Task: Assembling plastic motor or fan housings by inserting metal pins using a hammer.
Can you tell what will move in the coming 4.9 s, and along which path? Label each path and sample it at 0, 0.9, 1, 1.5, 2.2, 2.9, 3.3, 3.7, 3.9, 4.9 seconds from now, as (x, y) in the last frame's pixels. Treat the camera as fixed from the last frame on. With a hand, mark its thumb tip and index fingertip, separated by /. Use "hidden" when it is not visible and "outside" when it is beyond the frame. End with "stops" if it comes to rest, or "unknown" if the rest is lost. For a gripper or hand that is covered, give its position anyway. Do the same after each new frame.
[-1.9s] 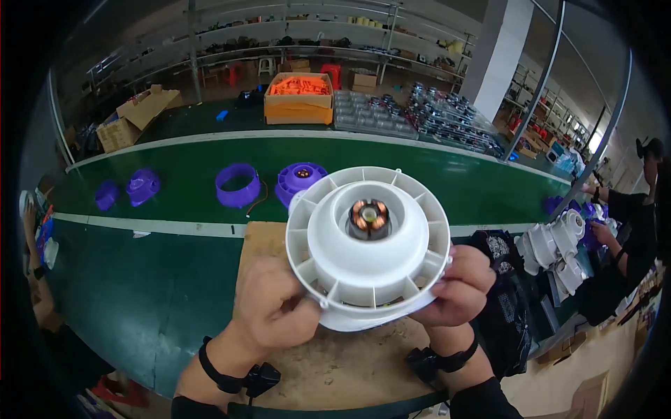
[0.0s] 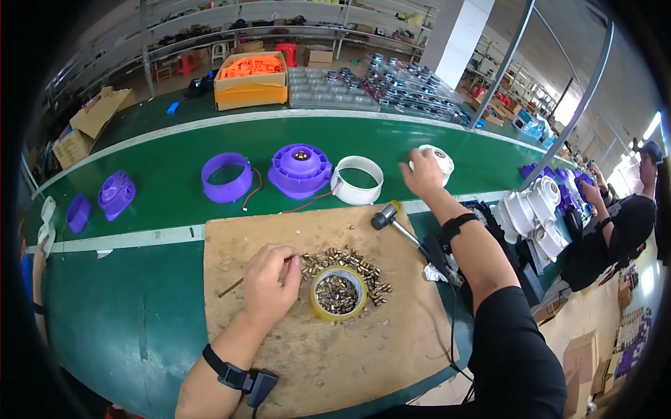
white plastic motor housing: (434, 166) (466, 174) stops
white plastic ring with wire: (356, 180) (413, 160) (406, 162) (462, 187) stops
purple plastic motor housing: (300, 171) (300, 171) (300, 171) (317, 167) (353, 301) (347, 286) stops
L-shaped metal rod: (239, 282) (239, 282) (239, 282) (239, 282) (239, 282) (269, 259) (267, 220) (338, 269) (342, 270) (358, 258)
black and yellow mallet: (404, 230) (404, 230) (404, 230) (404, 230) (404, 230) (408, 228) (404, 227) (406, 228) (405, 228) (438, 184)
left hand: (298, 260)/(296, 255) (299, 258)/(298, 254) (300, 258)/(300, 253) (301, 258)/(298, 253) (308, 248)/(328, 230) (265, 242)/(264, 238) (264, 226)/(263, 216) (334, 269)/(327, 255) (343, 268)/(335, 256) (359, 265)/(354, 260)
right hand: (406, 171)/(415, 161) (422, 166)/(424, 159) (401, 161)/(406, 155) (346, 169)/(351, 162) (409, 251)/(379, 247) (421, 241)/(425, 241) (416, 246)/(421, 241) (414, 248)/(420, 240) (415, 248)/(422, 240) (426, 191)/(423, 195)

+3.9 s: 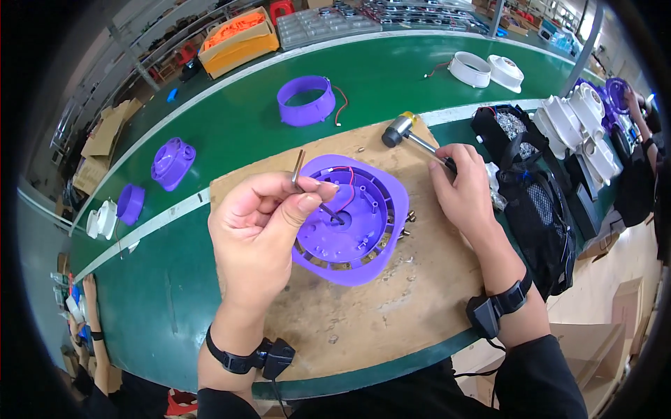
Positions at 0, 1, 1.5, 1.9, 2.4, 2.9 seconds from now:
purple plastic motor housing: (344, 219) (344, 219) (344, 219) (344, 219) (344, 219) (323, 230)
L-shaped metal rod: (312, 199) (326, 180) (311, 190) (312, 200) (228, 168) hidden
black and yellow mallet: (421, 144) (433, 74) (384, 5) (401, 32) (421, 141) (398, 162)
left hand: (312, 196)/(302, 184) (346, 190)/(340, 186) (345, 189)/(339, 185) (341, 197)/(338, 194) (248, 173)/(245, 169) (269, 204)/(272, 230)
right hand: (438, 166)/(444, 155) (418, 84)/(421, 93) (358, 32)/(378, 46) (388, 61)/(408, 79) (421, 140)/(432, 135) (374, 181)/(395, 216)

